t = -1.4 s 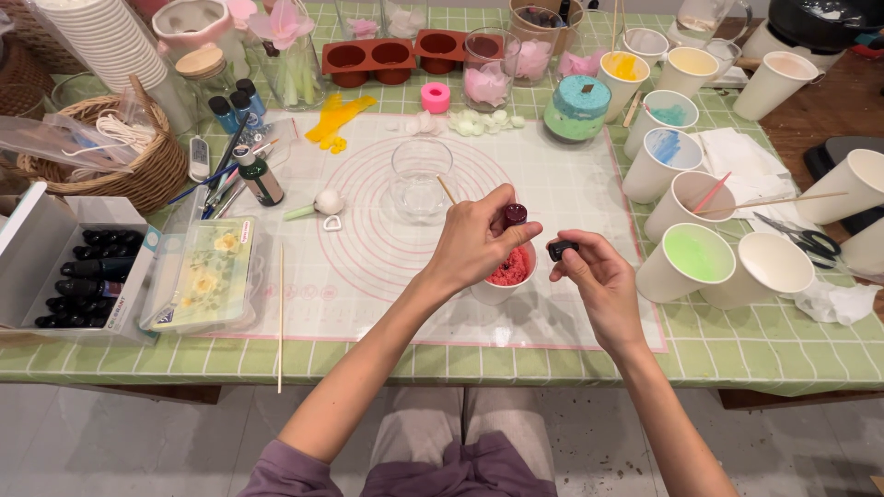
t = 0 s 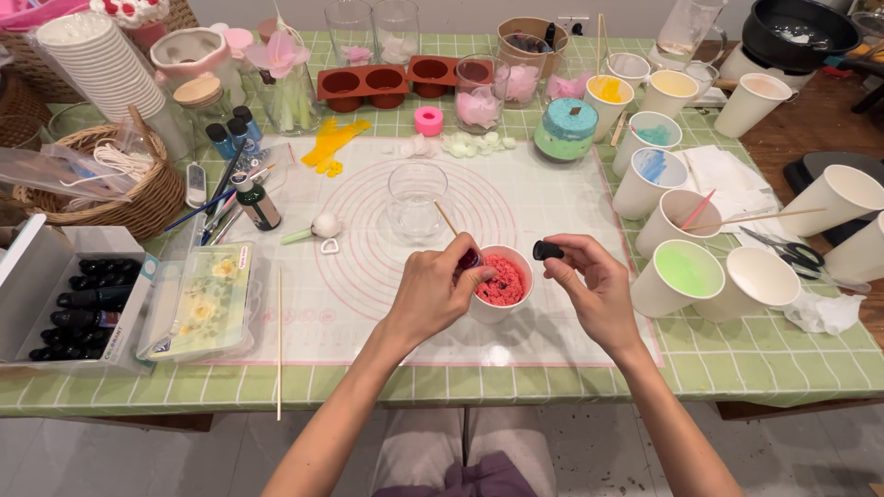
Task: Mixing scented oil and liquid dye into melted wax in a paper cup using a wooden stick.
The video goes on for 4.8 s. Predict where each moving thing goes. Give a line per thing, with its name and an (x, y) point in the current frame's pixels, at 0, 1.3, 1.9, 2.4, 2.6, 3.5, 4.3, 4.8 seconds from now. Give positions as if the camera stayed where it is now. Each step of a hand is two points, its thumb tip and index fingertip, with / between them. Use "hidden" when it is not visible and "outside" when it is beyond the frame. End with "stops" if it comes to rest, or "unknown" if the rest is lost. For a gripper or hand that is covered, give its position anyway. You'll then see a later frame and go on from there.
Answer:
small red dye bottle: (468, 260) (462, 268) (442, 280) (419, 316) (317, 247) (255, 231) stops
black bottle cap: (547, 250) (493, 276) (478, 282) (455, 315) (330, 241) (243, 218) stops
paper cup of red wax: (501, 280) (501, 280) (501, 280) (501, 280) (501, 280) (510, 285) (520, 288) (519, 286)
wooden stirring stick: (450, 224) (450, 224) (450, 224) (450, 224) (450, 224) (450, 224) (520, 247) (524, 244)
left hand: (490, 268)/(472, 263) (464, 256)/(476, 272) (443, 275)/(454, 270) (435, 324)/(433, 301) (327, 261)/(330, 234) (372, 246)/(358, 221) (519, 264)/(527, 260) (516, 261)/(525, 259)
right hand: (550, 265)/(548, 243) (502, 285)/(495, 261) (487, 302)/(486, 253) (462, 327)/(471, 305) (522, 296)/(531, 256) (485, 312)/(509, 255) stops

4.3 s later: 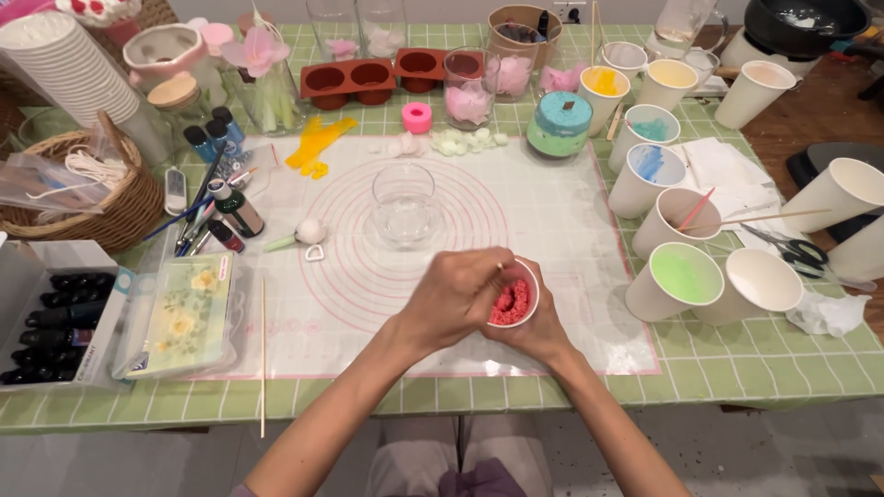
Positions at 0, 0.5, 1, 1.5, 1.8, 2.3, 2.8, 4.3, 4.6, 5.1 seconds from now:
wooden stirring stick: (500, 272) (502, 269) (497, 262) (496, 260) (509, 278) (509, 275) (519, 284) (517, 262) (514, 257) (505, 249)
left hand: (506, 277)/(515, 273) (502, 274)/(512, 271) (505, 264)/(503, 271) (504, 263)/(500, 270) (506, 284)/(512, 287) (511, 282)/(502, 292) (516, 294)/(518, 295) (517, 270)/(511, 279) (519, 256)/(511, 263) (518, 234)/(514, 240)

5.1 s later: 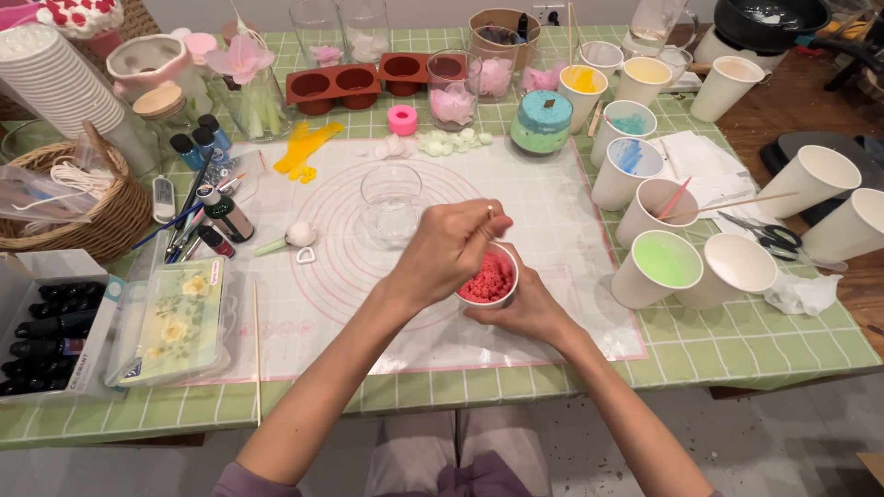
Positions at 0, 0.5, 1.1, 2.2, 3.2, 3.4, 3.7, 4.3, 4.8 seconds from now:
wooden stirring stick: (489, 232) (514, 239) (499, 243) (509, 239) (478, 236) (530, 226) (491, 244) (508, 238) (521, 234)
left hand: (501, 219)/(498, 226) (521, 245)/(515, 255) (512, 237)/(504, 250) (519, 241)/(515, 238) (499, 200)/(486, 214) (544, 224)/(536, 234) (509, 225)/(494, 245) (517, 240)/(505, 251) (531, 236)/(518, 240)
right hand: (468, 314)/(482, 247) (470, 316)/(479, 262) (474, 314)/(486, 260) (470, 314)/(489, 252) (475, 311)/(498, 253) stops

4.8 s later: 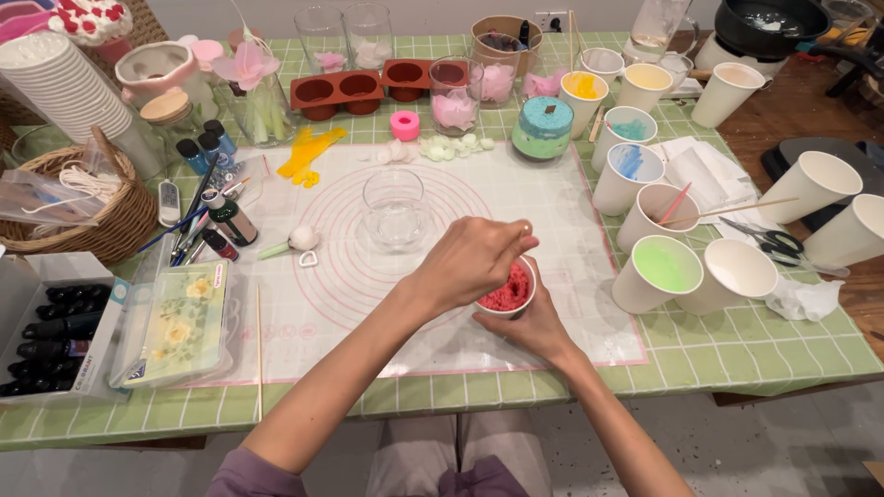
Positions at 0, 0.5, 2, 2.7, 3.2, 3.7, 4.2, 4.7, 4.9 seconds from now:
paper cup of red wax: (504, 286) (525, 247) (524, 242) (527, 244) (528, 243) (530, 245) (541, 237) (551, 234) (552, 233)
wooden stirring stick: (522, 240) (498, 214) (519, 181) (526, 200) (527, 188) (531, 197) (516, 198) (532, 190) (536, 197)
left hand: (533, 243)/(520, 246) (501, 203)/(502, 217) (529, 176)/(527, 183) (537, 193)/(523, 208) (538, 179)/(534, 190) (542, 190)/(531, 202) (525, 182)/(516, 206) (543, 181)/(541, 189) (550, 193)/(539, 199)
right hand: (477, 320)/(503, 255) (500, 278)/(525, 217) (512, 276)/(524, 217) (511, 276)/(528, 216) (508, 275)/(527, 218) (505, 271)/(529, 217) (514, 263)/(546, 212) (518, 257)/(555, 208) (517, 253)/(555, 207)

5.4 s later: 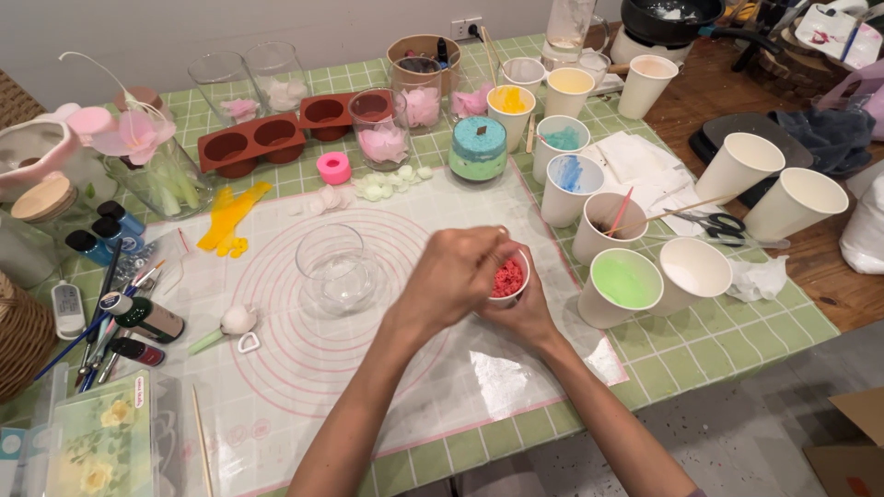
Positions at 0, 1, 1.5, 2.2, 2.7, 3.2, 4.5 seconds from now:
wooden stirring stick: (499, 243) (485, 233) (498, 248) (486, 237) (494, 245) (476, 232) (472, 233)
left hand: (511, 243)/(504, 251) (496, 222)/(487, 233) (512, 238)/(499, 251) (498, 224)/(491, 242) (500, 239)/(496, 250) (488, 213)/(479, 223) (476, 209)/(477, 220)
right hand: (475, 304)/(497, 241) (471, 314)/(487, 251) (472, 316)/(486, 250) (470, 315)/(484, 253) (470, 317)/(484, 250) (469, 316)/(482, 252) (467, 318)/(477, 255)

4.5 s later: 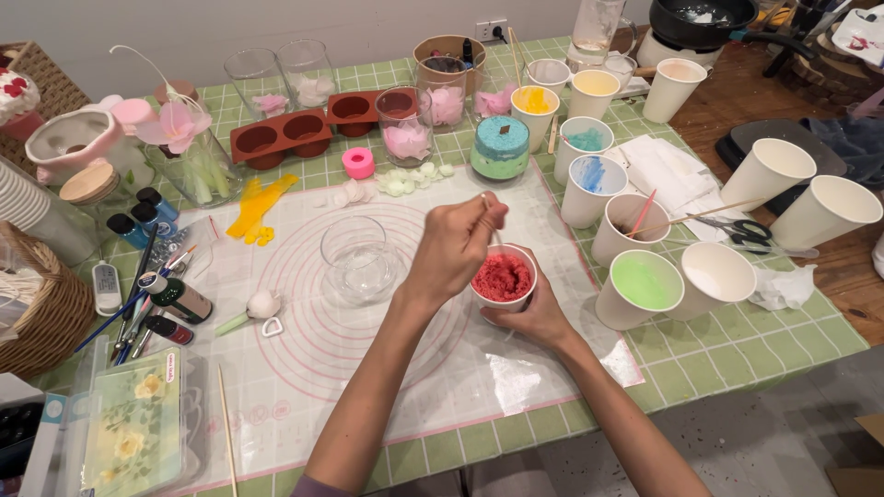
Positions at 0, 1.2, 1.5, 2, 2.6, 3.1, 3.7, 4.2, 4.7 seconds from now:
paper cup of red wax: (503, 277) (499, 289) (498, 288) (496, 291) (517, 307) (532, 299) (535, 302) (531, 308) (528, 310)
wooden stirring stick: (493, 229) (470, 262) (463, 293) (469, 309) (483, 283) (505, 292) (505, 304) (500, 297) (493, 292)
left hand: (498, 206)/(498, 217) (471, 243)/(466, 260) (452, 296)/(464, 297) (468, 307)/(472, 313) (487, 267)/(489, 285) (507, 277)/(510, 291) (505, 295)/(505, 306) (500, 286)/(499, 297) (498, 279)/(491, 291)
right hand: (484, 315)/(496, 253) (484, 324)/(493, 259) (484, 324)/(493, 260) (481, 325)/(494, 259) (497, 345)/(512, 278) (508, 332)/(553, 267) (506, 330)/(535, 281) stops

